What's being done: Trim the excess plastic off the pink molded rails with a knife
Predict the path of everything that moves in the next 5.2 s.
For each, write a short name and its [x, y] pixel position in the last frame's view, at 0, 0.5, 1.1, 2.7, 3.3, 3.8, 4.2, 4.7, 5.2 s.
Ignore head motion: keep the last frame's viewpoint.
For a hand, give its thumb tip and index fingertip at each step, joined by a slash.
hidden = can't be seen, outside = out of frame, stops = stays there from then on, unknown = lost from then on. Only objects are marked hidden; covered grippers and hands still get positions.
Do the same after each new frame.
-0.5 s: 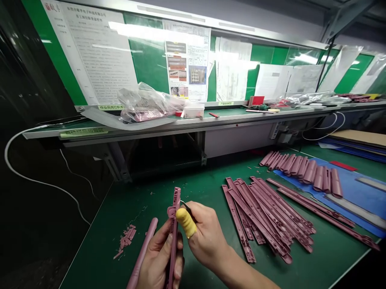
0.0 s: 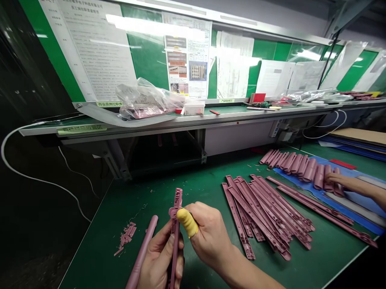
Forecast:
pink molded rail: [174, 249] [155, 259] [131, 242] [140, 224] [134, 221] [110, 280] outside [175, 259] [157, 228]
small red-handled knife: [194, 218] [197, 224] [192, 260] [203, 255] [187, 255] [194, 253] [191, 247] [222, 220] [171, 266]
left hand: [178, 233]/[177, 221] [155, 213]/[168, 209] [140, 257]/[144, 211] unknown
right hand: [179, 214]/[185, 226] [196, 231]/[184, 219] [182, 265]/[178, 264] [177, 262]/[178, 261] outside/[194, 259] [191, 257]/[199, 257] [189, 245]/[196, 248] [210, 214]/[207, 221] outside/[175, 281]

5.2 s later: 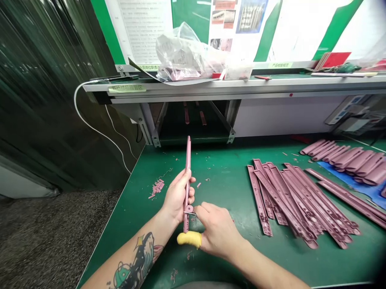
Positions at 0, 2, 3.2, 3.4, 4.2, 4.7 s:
pink molded rail: [188, 183] [217, 187] [241, 179] stops
pink molded rail: hidden hidden [215, 207] [221, 202] [201, 202] [185, 177]
small red-handled knife: [197, 214] [237, 208] [237, 205] [237, 205] [232, 198] [222, 206]
left hand: [192, 169]/[191, 172] [194, 186]/[190, 177] [213, 202]/[211, 189] [214, 206]/[213, 190] [203, 208]/[208, 195] [188, 198]/[208, 193]
right hand: [179, 239]/[198, 225] [220, 203]/[220, 208] [232, 211]/[226, 203] [235, 215]/[229, 206] [226, 217]/[220, 205] [215, 209]/[227, 211]

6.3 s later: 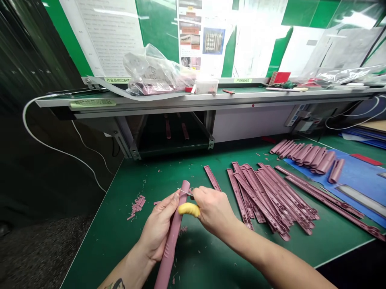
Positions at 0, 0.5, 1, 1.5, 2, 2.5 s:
pink molded rail: [173, 238] [159, 202] [177, 233] [173, 243] [174, 231] [177, 234]
small red-handled knife: [191, 193] outside [196, 180] [183, 239] [197, 181] [193, 200]
left hand: [182, 194]/[186, 190] [156, 152]/[165, 153] [186, 196]/[186, 189] [182, 182]/[183, 178] [181, 188]/[183, 186] [185, 196]/[186, 194]
right hand: [185, 199]/[198, 204] outside [184, 197]/[193, 184] [175, 251]/[188, 246] [183, 203]/[192, 183] [186, 204]/[198, 207]

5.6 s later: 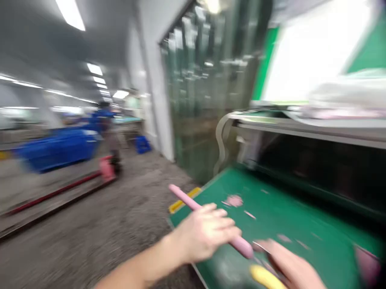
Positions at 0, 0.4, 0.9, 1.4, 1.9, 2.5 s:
pink molded rail: [209, 220] [255, 196] [259, 226] [295, 283] [283, 229] [299, 254]
small red-handled knife: [270, 257] [308, 275] outside outside outside outside
left hand: [230, 241]/[244, 237] [263, 230]/[300, 251] [302, 276]/[353, 286] outside [322, 277]/outside [346, 258]/[345, 238]
right hand: [255, 279]/[249, 252] [290, 268]/[306, 283] outside outside outside outside

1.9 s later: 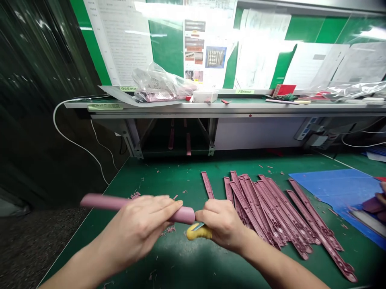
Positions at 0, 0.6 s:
pink molded rail: [138, 208] [165, 210]
small red-handled knife: [201, 224] [220, 202]
left hand: [167, 218]/[184, 205] [182, 190]/[181, 178]
right hand: [194, 232]/[199, 220] [210, 202]/[209, 205]

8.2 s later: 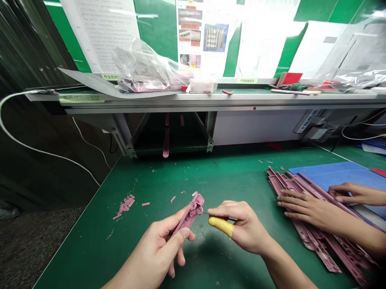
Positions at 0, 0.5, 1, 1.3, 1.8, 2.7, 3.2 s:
pink molded rail: [180, 233] [180, 234] [152, 226] [145, 189] [145, 241] [155, 220] [166, 229]
small red-handled knife: [216, 215] [217, 222] [207, 207] [201, 213] [208, 215] [210, 209] [206, 203]
left hand: [189, 225]/[190, 205] [190, 231]/[193, 207] [179, 224]/[190, 209] [163, 210]/[187, 204] [178, 239]/[196, 211] [173, 223]/[190, 203] [182, 224]/[188, 198]
right hand: [212, 223]/[206, 217] [216, 226]/[212, 229] [202, 237]/[202, 215] [195, 222]/[206, 215] [210, 217]/[210, 218] [199, 219]/[206, 207] [206, 207]/[201, 203]

